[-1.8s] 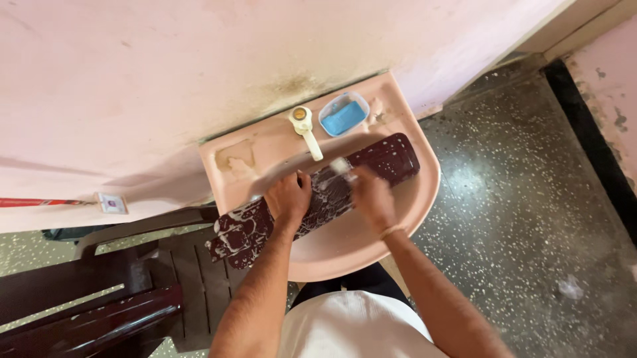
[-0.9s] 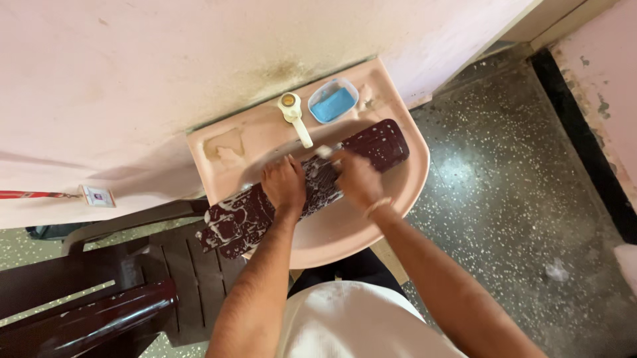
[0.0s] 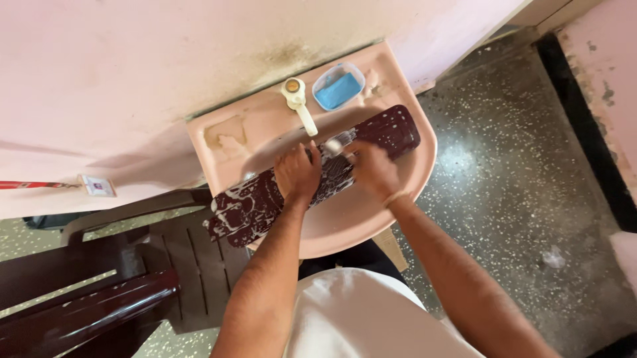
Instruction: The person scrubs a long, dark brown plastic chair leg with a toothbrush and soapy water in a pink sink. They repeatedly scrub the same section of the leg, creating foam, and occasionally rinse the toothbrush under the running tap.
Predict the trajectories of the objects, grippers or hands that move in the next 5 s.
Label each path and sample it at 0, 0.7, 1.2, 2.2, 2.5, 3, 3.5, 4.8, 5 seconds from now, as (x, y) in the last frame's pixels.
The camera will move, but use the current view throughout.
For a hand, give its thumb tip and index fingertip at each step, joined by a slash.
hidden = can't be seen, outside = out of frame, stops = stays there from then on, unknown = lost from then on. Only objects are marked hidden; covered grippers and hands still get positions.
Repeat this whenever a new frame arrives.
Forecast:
white toothbrush: (348, 155) (344, 156) (358, 150) (371, 145) (388, 136) (379, 145) (367, 166) (384, 168) (379, 177)
left hand: (314, 144)/(306, 158) (308, 143)/(305, 152) (307, 145)/(306, 154) (307, 144)/(304, 154) (307, 142)/(305, 153) (307, 142)/(304, 154) (306, 142)/(303, 154) (301, 143)/(293, 149) (301, 141)/(292, 145)
right hand: (360, 163)/(344, 149) (348, 165)/(343, 150) (360, 154)/(350, 146) (380, 146)/(370, 141) (390, 137)/(381, 133) (387, 153)/(378, 147) (378, 168)/(367, 163) (393, 183)/(383, 171) (392, 181)/(383, 175)

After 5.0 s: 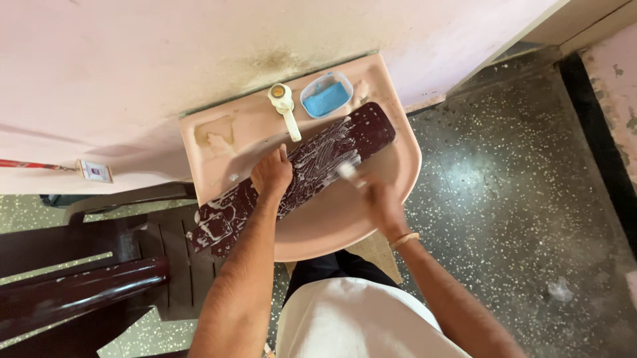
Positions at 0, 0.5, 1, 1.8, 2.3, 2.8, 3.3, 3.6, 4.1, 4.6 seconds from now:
white toothbrush: (361, 184) (376, 169) (383, 149) (378, 138) (377, 124) (361, 135) (369, 132) (366, 130) (367, 139) (372, 133)
left hand: (286, 143)/(279, 147) (286, 145)/(282, 155) (284, 146)/(283, 161) (284, 145)/(283, 161) (285, 145)/(286, 163) (285, 145)/(285, 162) (285, 146)/(284, 160) (284, 145)/(283, 157) (291, 147)/(287, 161) (346, 188)/(318, 133)
right hand: (374, 188)/(365, 182) (386, 181)/(377, 173) (390, 154)/(381, 149) (384, 142)/(376, 138) (382, 130)/(374, 120) (370, 135)/(362, 132) (368, 133)/(363, 126) (372, 140)/(363, 125) (371, 141)/(361, 135) (375, 138)/(371, 132)

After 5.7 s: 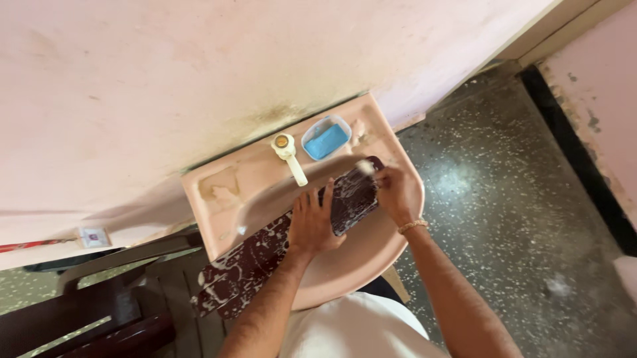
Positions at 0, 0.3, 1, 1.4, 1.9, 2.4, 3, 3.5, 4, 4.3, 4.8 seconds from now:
white toothbrush: (378, 180) (373, 182) (384, 171) (389, 170) (383, 170) (372, 174) (385, 165) (389, 181) (395, 192) (391, 193) (399, 188)
right hand: (383, 184)/(374, 179) (378, 191)/(369, 185) (388, 175)/(381, 172) (391, 171)/(383, 166) (390, 174)/(382, 168) (379, 177)/(371, 178) (391, 167)/(384, 164) (393, 176)/(388, 182) (403, 195)/(394, 194) (399, 206)/(388, 194) (403, 189)/(401, 185)

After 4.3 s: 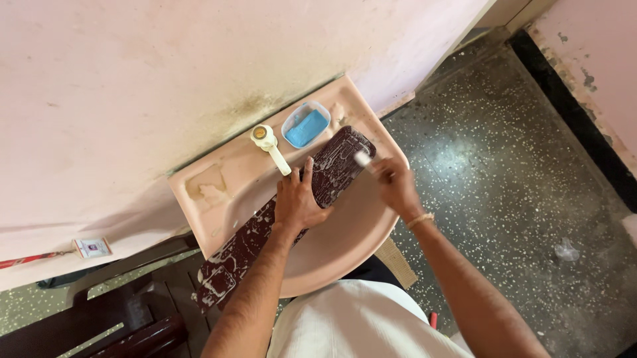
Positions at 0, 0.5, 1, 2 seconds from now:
white toothbrush: (377, 170) (384, 164) (377, 149) (367, 142)
right hand: (386, 182)/(374, 171) (388, 164)/(385, 161) (384, 147)/(379, 144) (369, 146)/(364, 144)

